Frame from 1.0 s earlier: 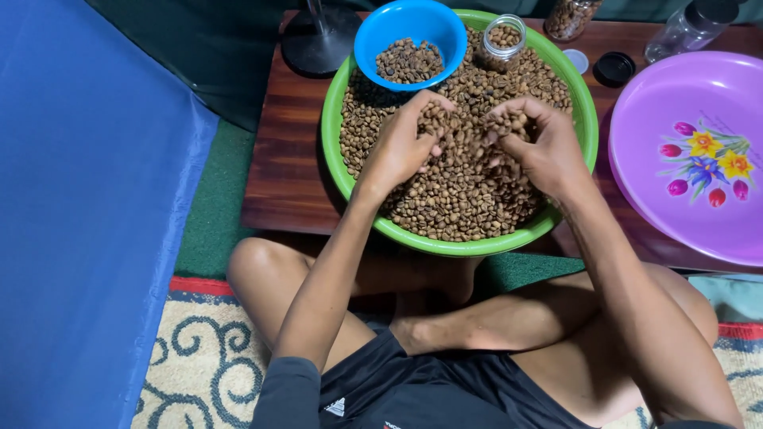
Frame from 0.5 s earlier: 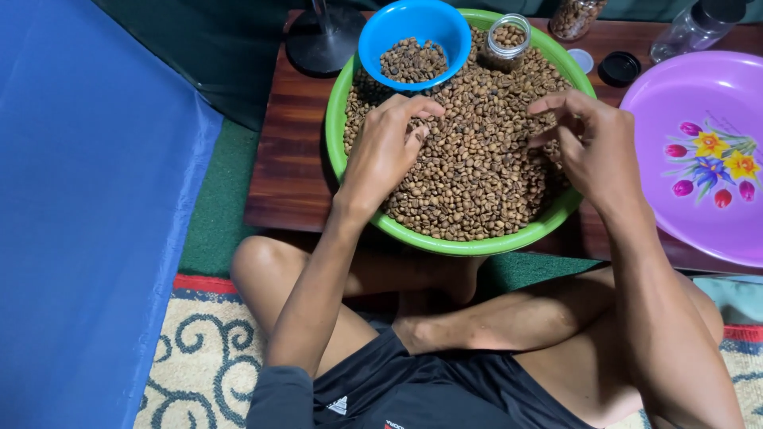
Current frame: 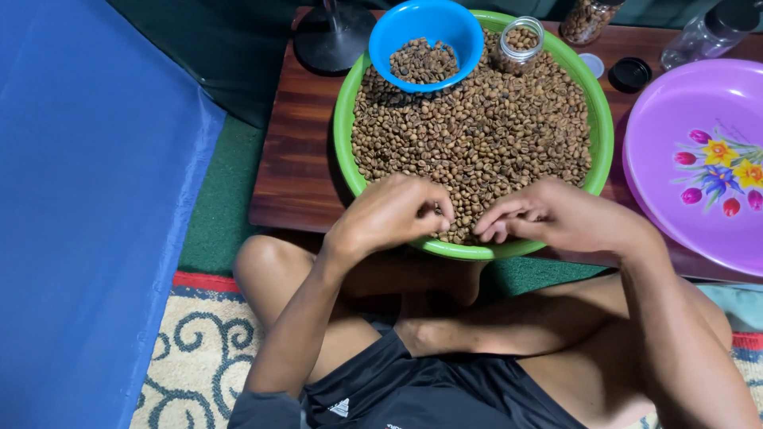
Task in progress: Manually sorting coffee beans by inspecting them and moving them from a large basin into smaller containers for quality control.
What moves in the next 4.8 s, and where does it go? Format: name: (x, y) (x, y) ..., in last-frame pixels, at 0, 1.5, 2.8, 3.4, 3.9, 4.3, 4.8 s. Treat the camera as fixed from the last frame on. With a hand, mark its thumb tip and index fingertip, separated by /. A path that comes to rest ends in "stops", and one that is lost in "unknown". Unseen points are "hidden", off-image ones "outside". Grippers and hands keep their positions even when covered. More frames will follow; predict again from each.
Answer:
left hand: (433, 222)/(445, 223) (433, 150)/(466, 145) (436, 157)/(456, 154) (435, 155)/(449, 130) (431, 158)/(447, 144) (427, 159)/(445, 105) (432, 162)/(438, 151)
right hand: (514, 230)/(480, 233) (504, 168)/(484, 146) (519, 177)/(500, 161) (537, 135)/(526, 109) (530, 137)/(524, 122) (508, 134)/(495, 97) (497, 168)/(496, 158)

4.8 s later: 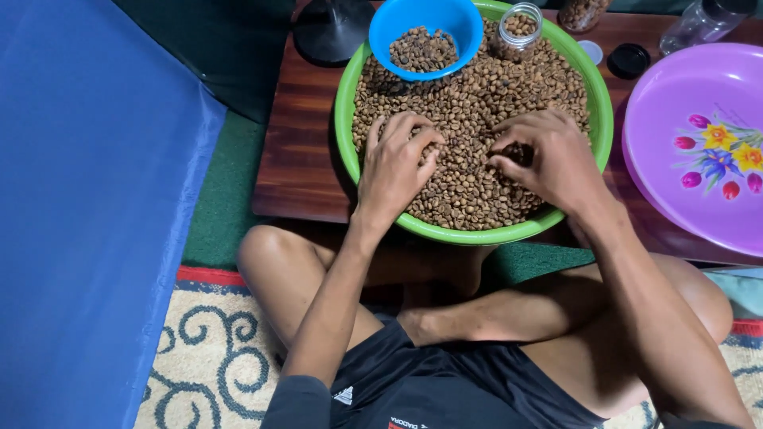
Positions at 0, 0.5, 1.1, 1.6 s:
left hand: (432, 156)/(439, 144) (468, 189)/(461, 122) (456, 179)/(456, 166) (448, 174)/(452, 166)
right hand: (498, 160)/(497, 150) (507, 152)/(509, 108) (484, 175)/(471, 159) (476, 179)/(465, 164)

